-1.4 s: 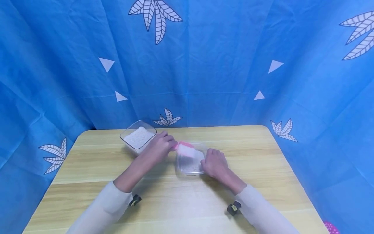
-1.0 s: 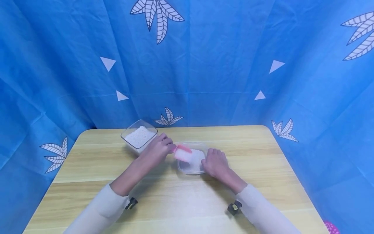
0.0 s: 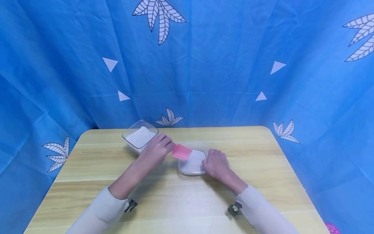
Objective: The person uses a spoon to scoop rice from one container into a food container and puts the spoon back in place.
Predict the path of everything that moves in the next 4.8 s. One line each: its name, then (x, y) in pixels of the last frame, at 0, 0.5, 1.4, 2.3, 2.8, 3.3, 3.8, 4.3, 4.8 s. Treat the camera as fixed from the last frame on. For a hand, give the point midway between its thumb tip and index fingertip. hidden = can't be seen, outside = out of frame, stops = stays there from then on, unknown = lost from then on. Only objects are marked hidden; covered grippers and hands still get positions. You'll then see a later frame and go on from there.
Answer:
pink plastic scoop: (181, 152) (179, 149) (166, 137) (154, 132) (149, 130) (145, 130) (141, 130) (138, 131) (137, 134)
left hand: (168, 147) (165, 144) (151, 135) (140, 131) (134, 130) (131, 129) (126, 129) (123, 130) (124, 132)

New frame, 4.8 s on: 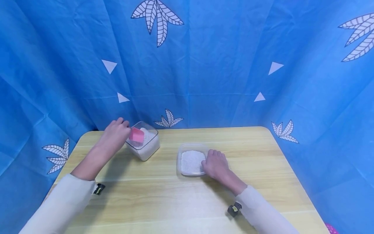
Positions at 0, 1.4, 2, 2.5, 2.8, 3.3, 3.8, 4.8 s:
pink plastic scoop: (137, 135) (143, 139) stops
left hand: (123, 133) (137, 138) (145, 141) (142, 138) (142, 138) (139, 138) stops

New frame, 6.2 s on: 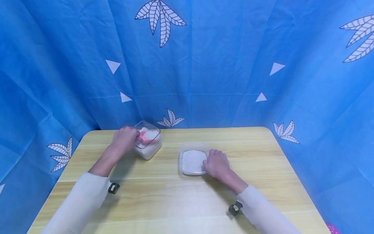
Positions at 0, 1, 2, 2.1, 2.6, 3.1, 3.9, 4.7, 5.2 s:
pink plastic scoop: (145, 137) (144, 134) (144, 133) (146, 133) (151, 133) (158, 135) (170, 140) (182, 146) (187, 147)
left hand: (135, 138) (131, 135) (131, 136) (132, 136) (137, 136) (145, 137) (157, 141) (170, 146) (174, 146)

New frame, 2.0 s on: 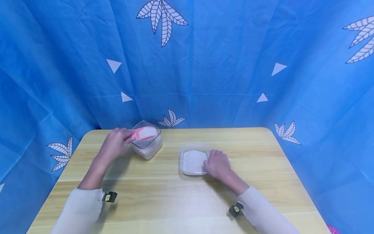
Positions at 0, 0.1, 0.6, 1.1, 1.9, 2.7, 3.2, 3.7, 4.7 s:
pink plastic scoop: (145, 133) (146, 133) (151, 133) (159, 135) (171, 140) (183, 146) (188, 148) (190, 150) (183, 152)
left hand: (131, 136) (132, 136) (138, 136) (145, 137) (158, 141) (171, 146) stops

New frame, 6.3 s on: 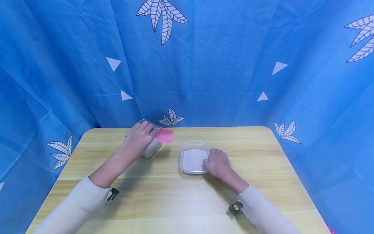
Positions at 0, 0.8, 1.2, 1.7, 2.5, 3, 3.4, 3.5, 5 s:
pink plastic scoop: (164, 135) (157, 134) (153, 132) (149, 130) (144, 128) (139, 129) (135, 130) (134, 130) hidden
left hand: (151, 133) (142, 133) (138, 130) (134, 129) (130, 127) (125, 127) (123, 129) (123, 130) (131, 133)

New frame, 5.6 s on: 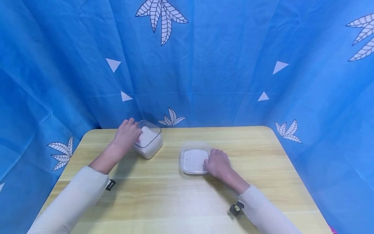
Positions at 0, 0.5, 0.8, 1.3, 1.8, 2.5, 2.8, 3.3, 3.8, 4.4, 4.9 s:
left hand: (135, 138) (137, 138) (138, 137) (138, 136) (137, 135) (138, 138) (132, 136) (131, 136) (132, 137) (134, 135) (129, 133)

